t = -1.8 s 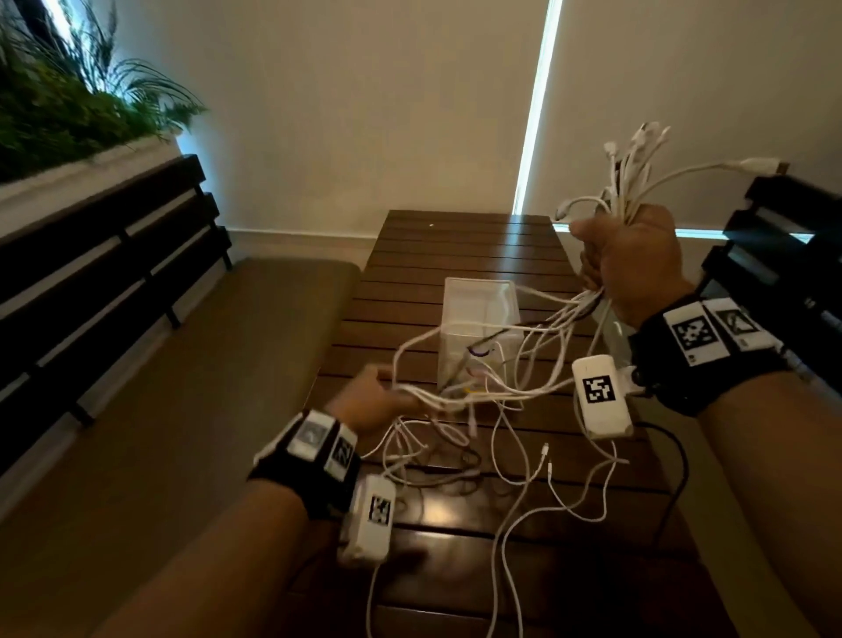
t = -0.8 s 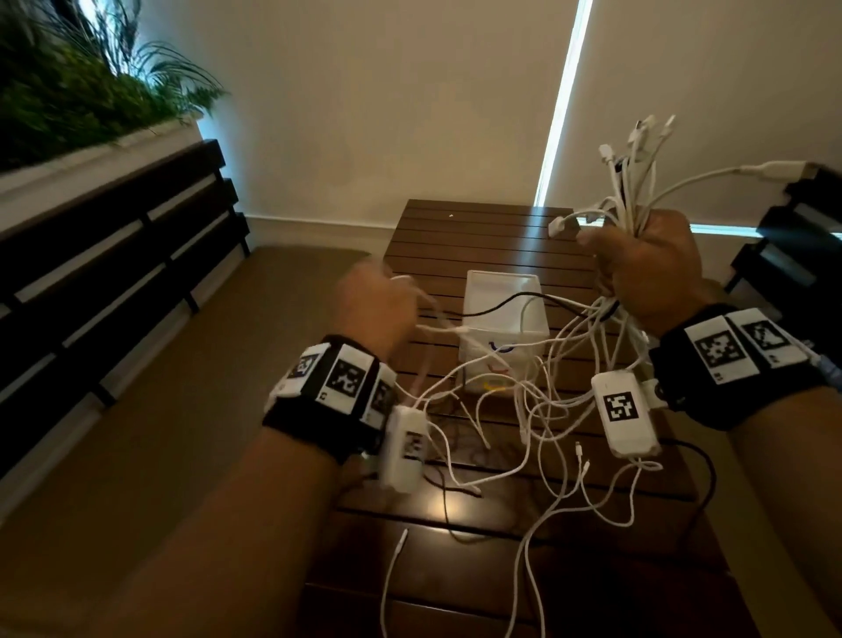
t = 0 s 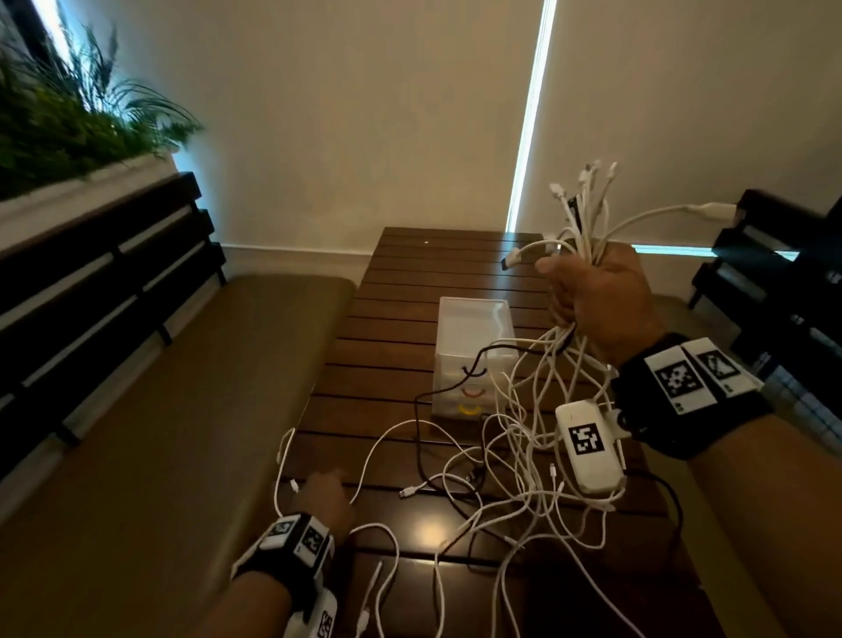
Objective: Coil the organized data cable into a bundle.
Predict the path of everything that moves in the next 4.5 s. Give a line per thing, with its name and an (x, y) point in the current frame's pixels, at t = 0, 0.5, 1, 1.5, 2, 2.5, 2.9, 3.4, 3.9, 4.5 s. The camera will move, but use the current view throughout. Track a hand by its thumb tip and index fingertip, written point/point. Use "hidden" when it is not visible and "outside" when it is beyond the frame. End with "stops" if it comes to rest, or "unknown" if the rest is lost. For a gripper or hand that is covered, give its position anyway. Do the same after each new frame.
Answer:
bundle of white and black data cables: (550, 375) (538, 385) (534, 381) (531, 398) (513, 392) (513, 387) (480, 414) (469, 356) (443, 348) (436, 342)
left hand: (346, 508)/(345, 481) (439, 498)/(428, 511) (345, 472)/(311, 472) (335, 441)/(329, 450) (288, 410)/(289, 417) (511, 392)/(477, 316) (533, 361)/(536, 329) (429, 236)/(436, 294) (355, 196)/(319, 244) (303, 160)/(279, 223)
right hand: (539, 260)/(558, 282) (518, 278)/(515, 291) (510, 284)/(529, 313) (502, 305)/(521, 337) (481, 302)/(496, 327) (487, 286)/(496, 307) (454, 355)/(448, 346) (445, 388)/(461, 391) (487, 415)/(493, 406) (495, 420)/(501, 410)

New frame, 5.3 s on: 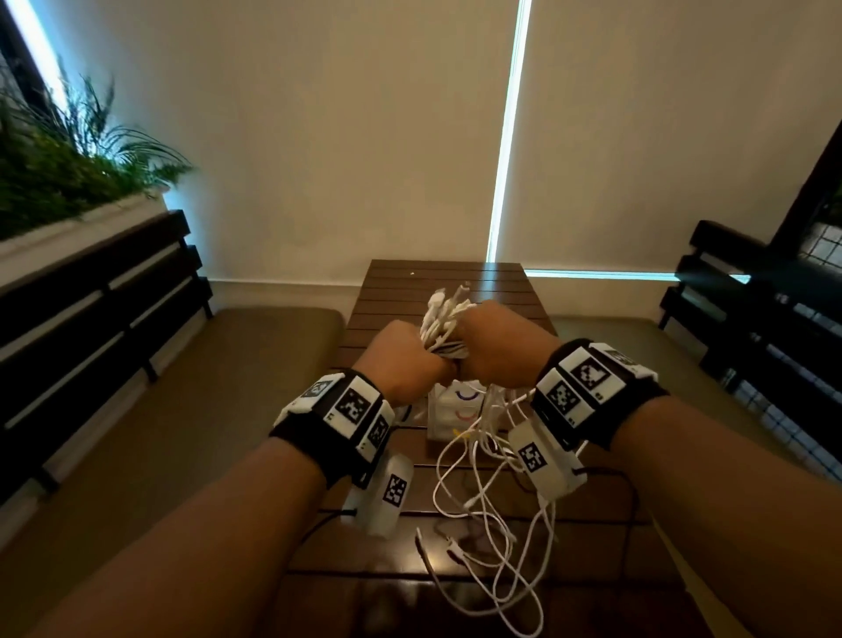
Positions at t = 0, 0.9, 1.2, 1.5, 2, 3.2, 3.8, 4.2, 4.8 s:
bundle of white and black data cables: (471, 401) (449, 377) (458, 391) (458, 396) (470, 407) (447, 342) (452, 367) (448, 377) (471, 383)
left hand: (452, 379)/(446, 374) (395, 326)/(388, 337) (419, 332)/(408, 353) (414, 329)/(400, 353) (453, 339)/(441, 364) (391, 333)/(385, 339) (397, 334)/(390, 341) (388, 312)/(384, 320) (447, 319)/(436, 336)
right hand: (439, 364)/(430, 351) (483, 413)/(497, 399) (466, 441)/(490, 324) (508, 414)/(483, 362) (448, 385)/(454, 371) (512, 389)/(516, 382) (519, 455)/(514, 397) (541, 464)/(544, 467) (445, 357)/(464, 298)

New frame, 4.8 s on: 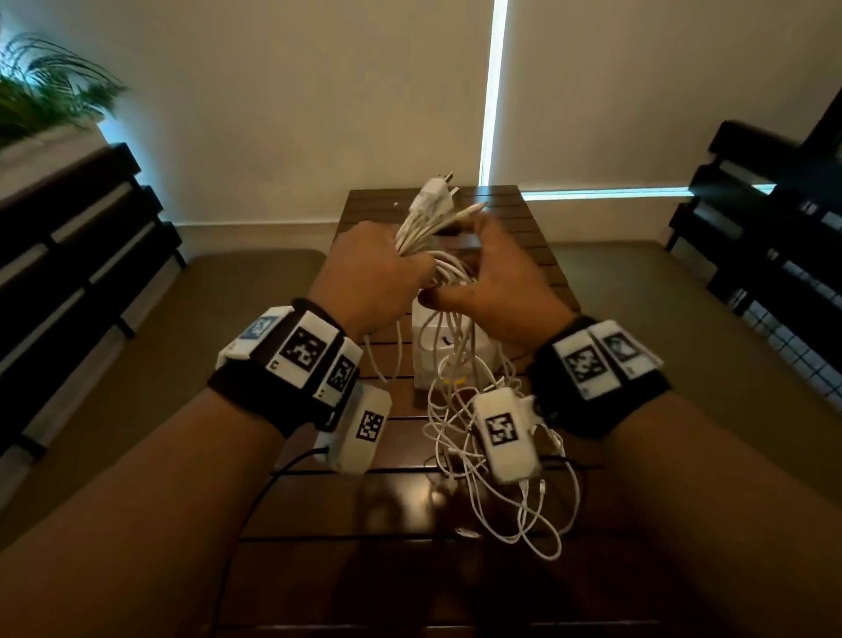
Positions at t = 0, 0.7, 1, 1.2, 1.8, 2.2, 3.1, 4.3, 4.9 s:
bundle of white and black data cables: (451, 335) (402, 321) (391, 347) (382, 381) (421, 354) (422, 348) (431, 315) (393, 268) (414, 292)
left hand: (418, 254)/(402, 279) (316, 303)/(309, 311) (341, 340)/(318, 350) (359, 321)/(331, 320) (408, 366)/(397, 371) (384, 336)/(374, 341) (409, 320)/(399, 320) (352, 241)/(333, 247) (376, 261)/(356, 270)
right hand: (417, 304)/(439, 226) (473, 376)/(474, 370) (481, 363)/(479, 358) (467, 377)/(465, 376) (432, 398)/(425, 348) (500, 357)/(479, 349) (436, 355)/(434, 333) (501, 457)/(518, 462) (494, 375)/(493, 342)

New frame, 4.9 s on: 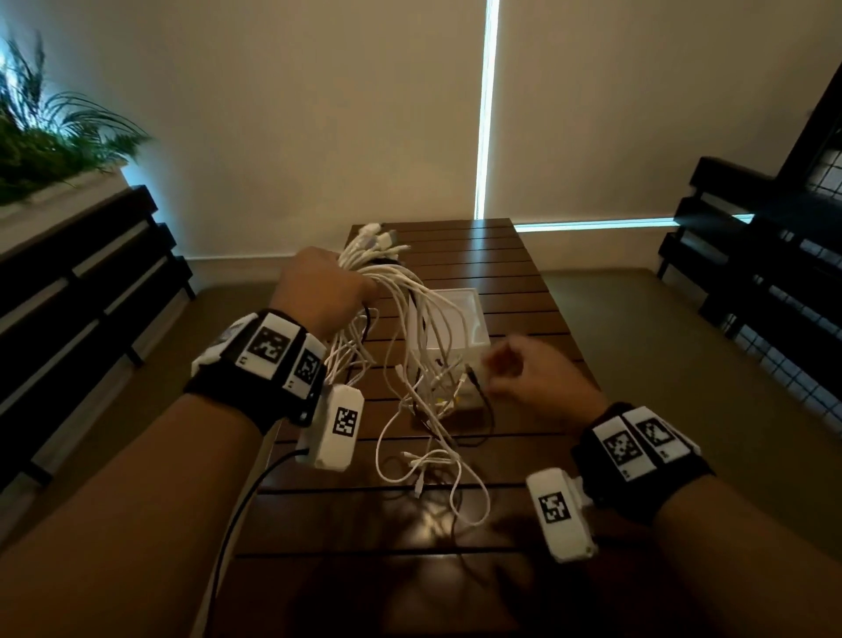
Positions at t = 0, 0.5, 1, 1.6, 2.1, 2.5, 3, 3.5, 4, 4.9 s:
bundle of white and black data cables: (405, 316) (417, 319) (383, 317) (387, 382) (435, 400) (441, 408) (434, 404) stops
left hand: (372, 289)/(355, 297) (388, 304)/(371, 309) (331, 301)/(322, 302) (333, 416)/(308, 417) (454, 447)/(455, 415) (452, 424)/(434, 420) (419, 408)/(414, 410) (420, 405)/(408, 408) (423, 398)/(411, 402) (422, 397)/(406, 401)
right hand: (480, 390)/(480, 361) (423, 358)/(427, 365) (473, 440)/(473, 424) (496, 432)/(504, 439) (451, 433)/(440, 423) (451, 422)/(448, 416) (481, 399)/(485, 395) (484, 415)/(481, 389) (476, 404)/(470, 391) (502, 382)/(494, 353)

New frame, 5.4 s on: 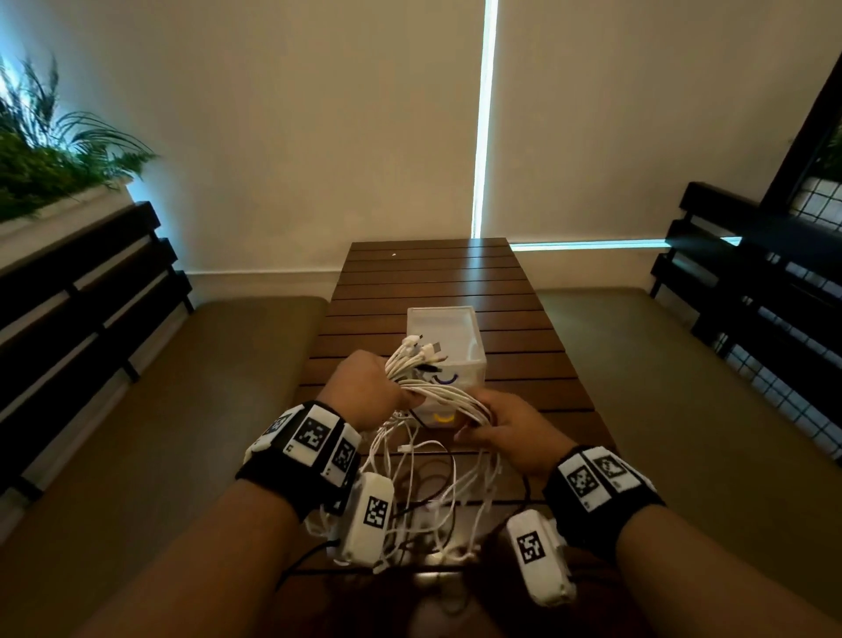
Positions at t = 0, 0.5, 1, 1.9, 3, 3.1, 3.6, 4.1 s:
bundle of white and black data cables: (428, 401) (420, 402) (409, 408) (379, 373) (350, 435) (366, 436) (402, 398) (409, 406)
left hand: (418, 402)/(410, 401) (402, 389)/(389, 393) (395, 383)/(377, 389) (358, 350)/(339, 353) (354, 254)/(342, 282) (385, 282)/(375, 312) (415, 292)/(418, 320) (424, 308)/(427, 335)
right hand: (457, 440)/(449, 422) (494, 405)/(478, 415) (536, 403)/(527, 415) (606, 476)/(608, 469) (513, 482)/(557, 443) (490, 461)/(523, 385) (382, 431)/(384, 426) (371, 432)/(378, 428)

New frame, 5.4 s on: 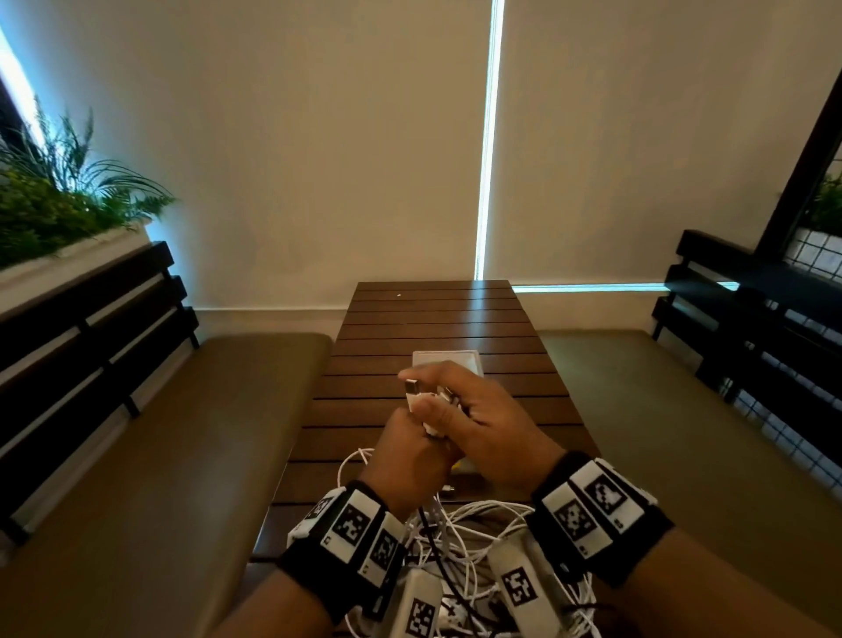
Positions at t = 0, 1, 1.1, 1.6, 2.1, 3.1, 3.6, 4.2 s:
bundle of white and black data cables: (441, 500) (440, 540) (440, 540) (436, 532) (443, 534) (434, 517) (439, 526) (434, 520)
left hand: (462, 419)/(476, 406) (463, 451)/(469, 438) (466, 452)/(467, 428) (468, 448)/(473, 451) (484, 453)/(491, 436) (469, 452)/(465, 459) (476, 460)/(485, 440) (466, 436)/(476, 420)
right hand: (414, 394)/(398, 371) (409, 477)/(388, 376) (417, 467)/(392, 373) (425, 468)/(416, 361) (422, 513)/(407, 382) (441, 380)/(427, 378) (406, 482)/(393, 376) (430, 521)/(408, 408)

